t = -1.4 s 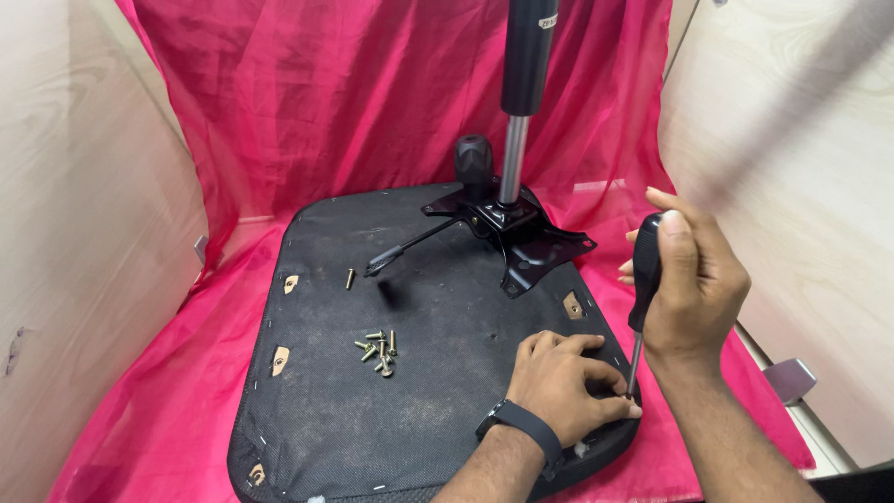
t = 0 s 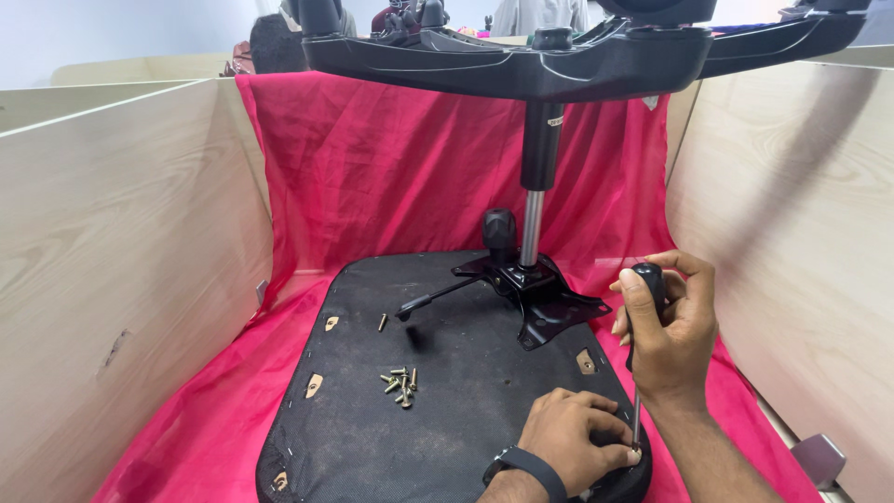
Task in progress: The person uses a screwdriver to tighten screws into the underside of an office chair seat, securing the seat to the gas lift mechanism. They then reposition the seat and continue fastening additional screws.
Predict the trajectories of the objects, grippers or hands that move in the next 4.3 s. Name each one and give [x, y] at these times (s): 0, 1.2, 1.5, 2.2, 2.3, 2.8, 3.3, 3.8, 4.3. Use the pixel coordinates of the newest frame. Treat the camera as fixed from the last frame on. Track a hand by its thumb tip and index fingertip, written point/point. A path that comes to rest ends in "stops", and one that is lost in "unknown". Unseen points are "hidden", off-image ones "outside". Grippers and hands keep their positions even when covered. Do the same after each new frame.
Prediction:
right hand: [628, 276]/[652, 261] [650, 271]/[645, 258] [648, 273]/[643, 254] [608, 278]/[628, 258] [623, 278]/[631, 250] [639, 275]/[642, 249] [632, 273]/[633, 260] [625, 274]/[633, 259] [632, 273]/[637, 254]

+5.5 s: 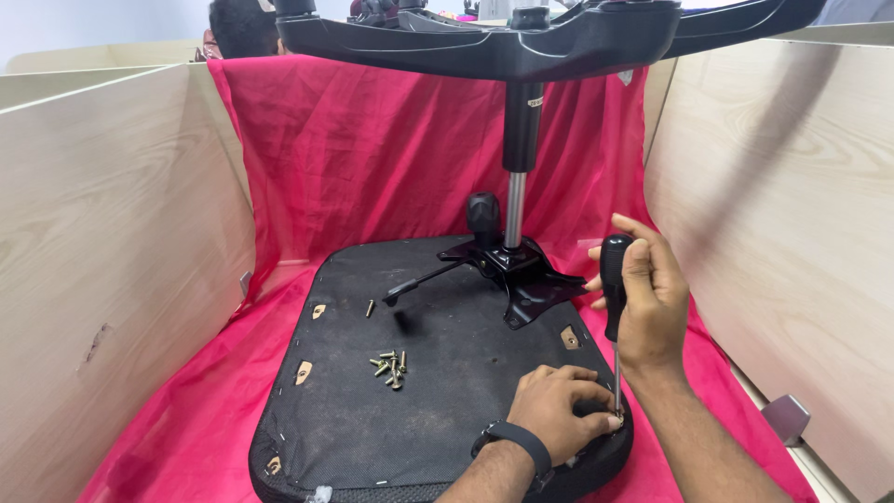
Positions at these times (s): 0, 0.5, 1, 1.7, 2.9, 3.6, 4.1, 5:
right hand: [632, 246]/[616, 228] [638, 244]/[626, 224] [600, 243]/[612, 228] [585, 243]/[585, 234] [634, 239]/[617, 223] [600, 243]/[598, 235] [582, 250]/[584, 229] [607, 237]/[615, 226]

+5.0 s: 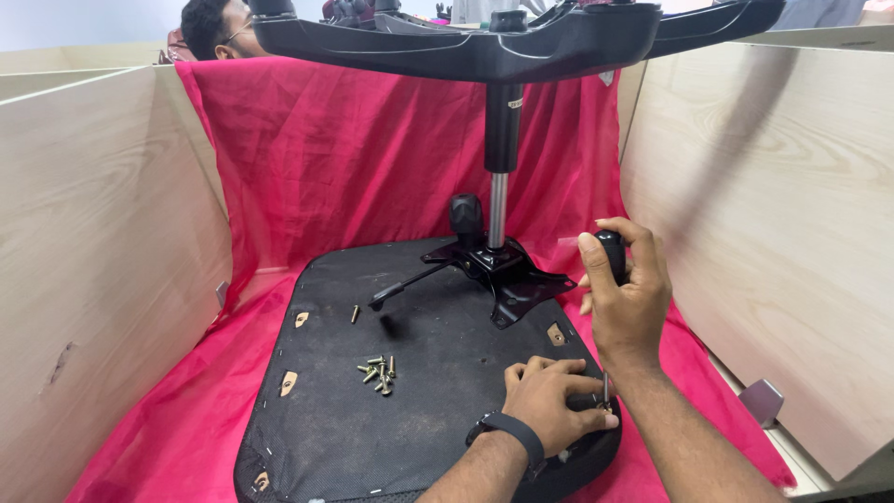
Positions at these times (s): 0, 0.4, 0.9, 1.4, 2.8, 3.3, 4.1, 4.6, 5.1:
black-handled screwdriver: [605, 316] [596, 319] [595, 319] [594, 315] [542, 387] [537, 398] [532, 371] stops
bunch of brass screws: [379, 373] [379, 373] [379, 373] [379, 373] [418, 371] hidden hidden hidden hidden
left hand: [616, 426]/[605, 400] [613, 427]/[602, 407] [610, 422]/[602, 410] [612, 427]/[603, 409] [434, 386]/[429, 366] [474, 384]/[479, 371] [448, 374]/[463, 363] [468, 386]/[482, 381] [460, 393]/[482, 387]
right hand: [591, 237]/[598, 226] [593, 237]/[602, 215] [590, 240]/[596, 226] [587, 234]/[579, 226] [523, 339]/[553, 306] [519, 347]/[546, 313] [547, 315]/[580, 306] [564, 321]/[579, 327] [566, 317]/[577, 323]

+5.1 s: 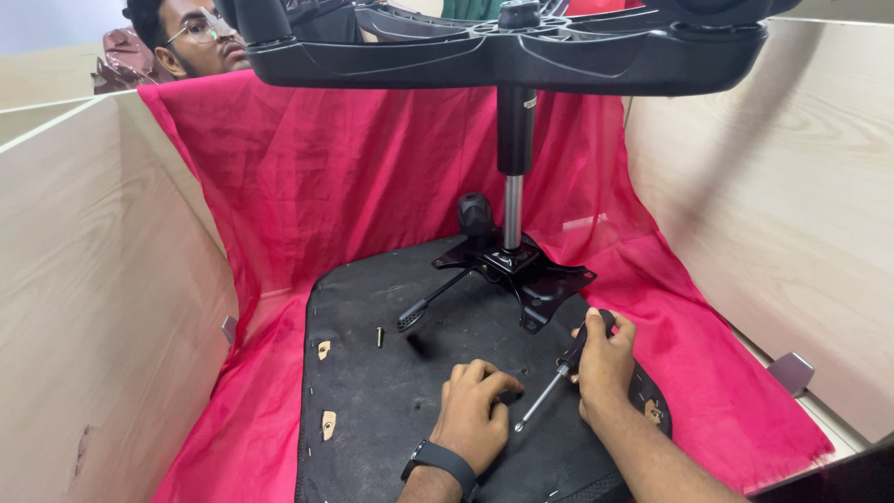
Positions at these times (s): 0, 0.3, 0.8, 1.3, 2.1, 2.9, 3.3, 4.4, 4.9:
black-handled screwdriver: [567, 365] [572, 370] [560, 361] [426, 306] [430, 350] [498, 311] [591, 338] [553, 347] [549, 313]
bunch of brass screws: hidden hidden hidden [466, 415] [466, 415] [501, 377] [513, 380] [514, 368] [516, 373]
left hand: [498, 405]/[518, 396] [490, 389]/[487, 369] [488, 393]/[478, 360] [383, 420]/[363, 392] [356, 427]/[322, 410] [518, 412]/[466, 365] [543, 428]/[502, 368] [535, 403]/[501, 350] [520, 381]/[509, 360]
right hand: [592, 312]/[600, 315] [599, 313]/[602, 312] [599, 305]/[589, 312] [414, 256]/[453, 231] [407, 327]/[428, 280] [503, 300]/[536, 276] [603, 342]/[626, 336] [553, 386]/[555, 351] [560, 325]/[577, 312]

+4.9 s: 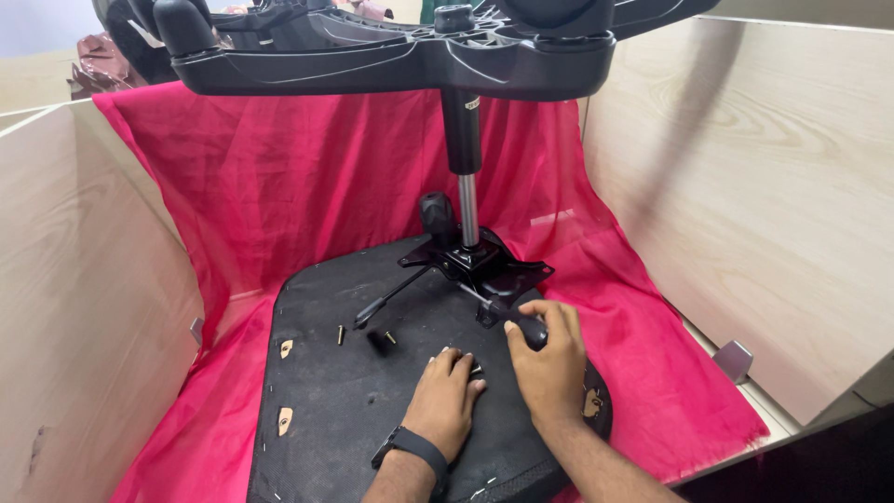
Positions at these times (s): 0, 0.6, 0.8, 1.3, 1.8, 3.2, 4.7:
black-handled screwdriver: [503, 310] [440, 244] [436, 244] [434, 258] [446, 252] [435, 314] [372, 392]
bunch of brass screws: [474, 370] [452, 374] hidden hidden hidden [404, 384] [404, 384]
left hand: [478, 378]/[469, 358] [472, 376]/[458, 371] [469, 366]/[460, 353] [436, 370]/[456, 342] [433, 355]/[433, 336] [401, 376]/[379, 345] outside
right hand: [513, 322]/[530, 309] [434, 236]/[455, 205] [433, 236]/[454, 212] [432, 264]/[461, 233] [450, 232]/[480, 206] [463, 337]/[470, 304] [397, 374]/[419, 306]

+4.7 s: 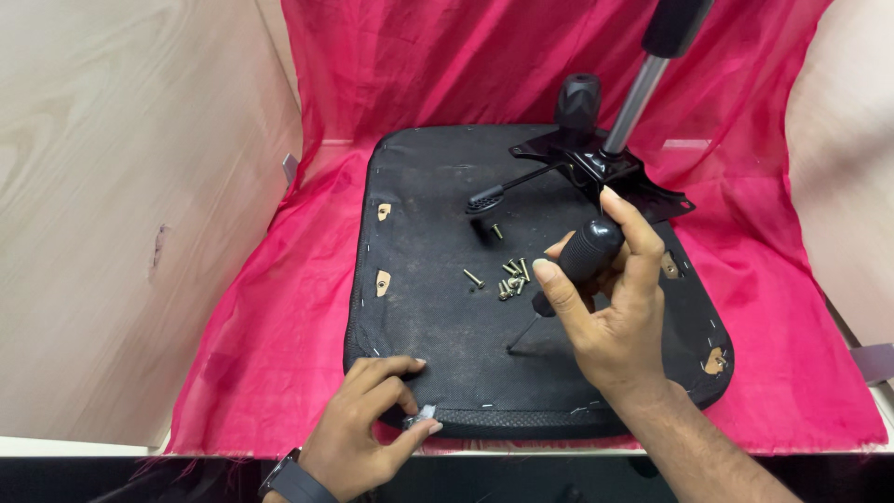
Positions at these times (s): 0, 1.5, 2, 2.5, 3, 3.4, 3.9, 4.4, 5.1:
black-handled screwdriver: [559, 284] [624, 278] [609, 283] [744, 308] [716, 284] [707, 247] hidden hidden hidden
left hand: [431, 428]/[407, 413] [553, 290]/[513, 224] [506, 276]/[511, 267] [419, 245]/[416, 240] [388, 237]/[383, 228] [386, 234]/[379, 226] [389, 233]/[376, 222] [362, 220]/[349, 227] [348, 228]/[340, 248]
right hand: [544, 269]/[604, 198] [643, 313]/[669, 293] [615, 324]/[623, 286] [735, 332]/[762, 308] [707, 282]/[733, 263] [587, 105]/[643, 97] [599, 127]/[631, 105] [595, 102]/[604, 124] [624, 24]/[695, 0]

